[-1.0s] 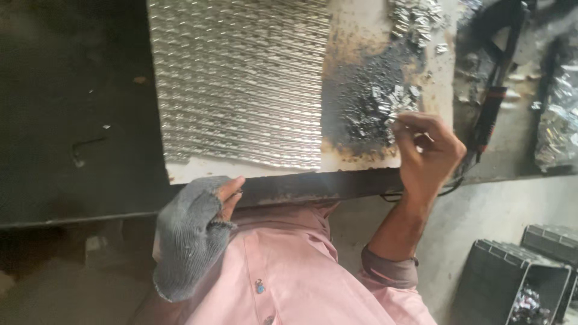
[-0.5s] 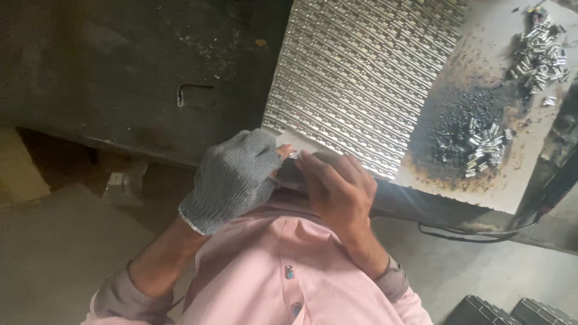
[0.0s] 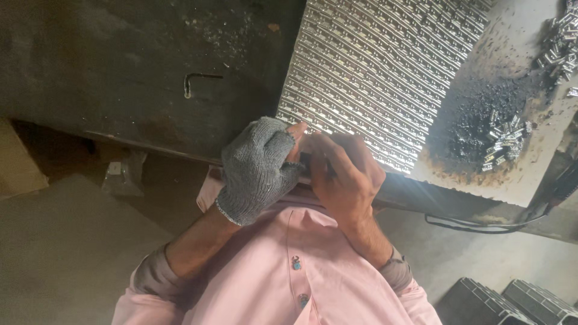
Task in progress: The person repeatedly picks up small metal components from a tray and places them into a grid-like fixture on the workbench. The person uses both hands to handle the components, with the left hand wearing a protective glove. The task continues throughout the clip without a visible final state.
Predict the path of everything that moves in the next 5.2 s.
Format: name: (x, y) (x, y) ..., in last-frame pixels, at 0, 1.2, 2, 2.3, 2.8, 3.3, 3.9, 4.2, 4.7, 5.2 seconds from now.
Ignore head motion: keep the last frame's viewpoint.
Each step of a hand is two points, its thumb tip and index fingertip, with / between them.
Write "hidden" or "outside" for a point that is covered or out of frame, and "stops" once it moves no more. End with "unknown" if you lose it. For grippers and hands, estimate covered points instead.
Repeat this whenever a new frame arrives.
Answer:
small silver metal clip: hidden (474, 152) (337, 154) (328, 148) (323, 147) hidden hidden hidden hidden hidden
small silver metal clip: hidden hidden hidden hidden hidden hidden hidden hidden (478, 138) (341, 162)
small silver metal clip: hidden hidden hidden hidden hidden hidden hidden hidden (472, 145) (362, 168)
left hand: (297, 143)/(303, 122) (485, 112)/(489, 109) (312, 170)/(323, 141) (317, 153)/(325, 124) (311, 163)/(322, 135) (307, 147)/(317, 124) (414, 196)/(430, 175) (483, 128)/(491, 119) (449, 151)/(463, 143) (321, 176)/(335, 164)
right hand: (320, 147)/(318, 132) (477, 158)/(489, 154) (337, 161)/(345, 158) (333, 159)/(336, 149) (331, 157)/(335, 145) (324, 155)/(328, 141) (478, 144)/(485, 135) (482, 157)/(490, 147) (473, 147)/(482, 145) (375, 176)/(376, 168)

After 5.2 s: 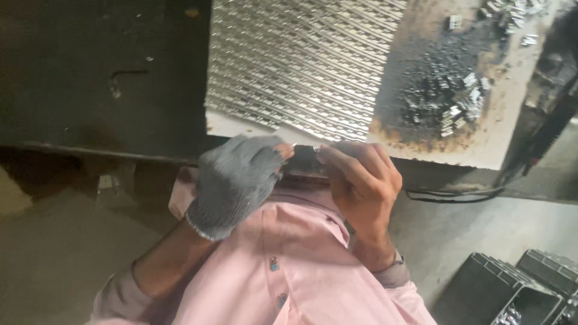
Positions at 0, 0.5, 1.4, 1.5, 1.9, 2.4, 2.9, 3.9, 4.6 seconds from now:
small silver metal clip: (317, 149) (293, 139) hidden hidden hidden hidden hidden hidden hidden
small silver metal clip: hidden hidden hidden hidden (463, 145) (445, 142) (259, 142) (228, 115) hidden
left hand: (277, 162)/(287, 148) (280, 151)/(290, 122) (446, 130)/(444, 128) (447, 124)/(449, 120) (442, 146)/(455, 131) (430, 148)/(437, 131) (235, 133)/(219, 123) (226, 121)/(214, 101) (298, 148)/(298, 133)
right hand: (333, 155)/(329, 147) (309, 153)/(303, 135) (449, 148)/(460, 136) (457, 153)/(468, 144) (456, 153)/(471, 142) (443, 154)/(449, 143) (272, 151)/(267, 142) (252, 131)/(243, 118) (460, 115)/(466, 99)

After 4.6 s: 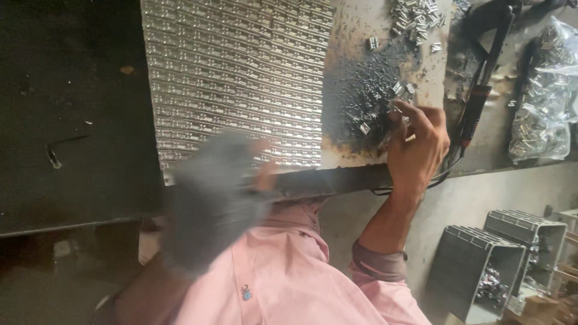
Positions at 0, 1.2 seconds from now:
small silver metal clip: (395, 108) (208, 167)
left hand: (261, 178)/(258, 164) (223, 170)/(200, 163)
right hand: (399, 115)/(400, 102) (247, 178)/(241, 175)

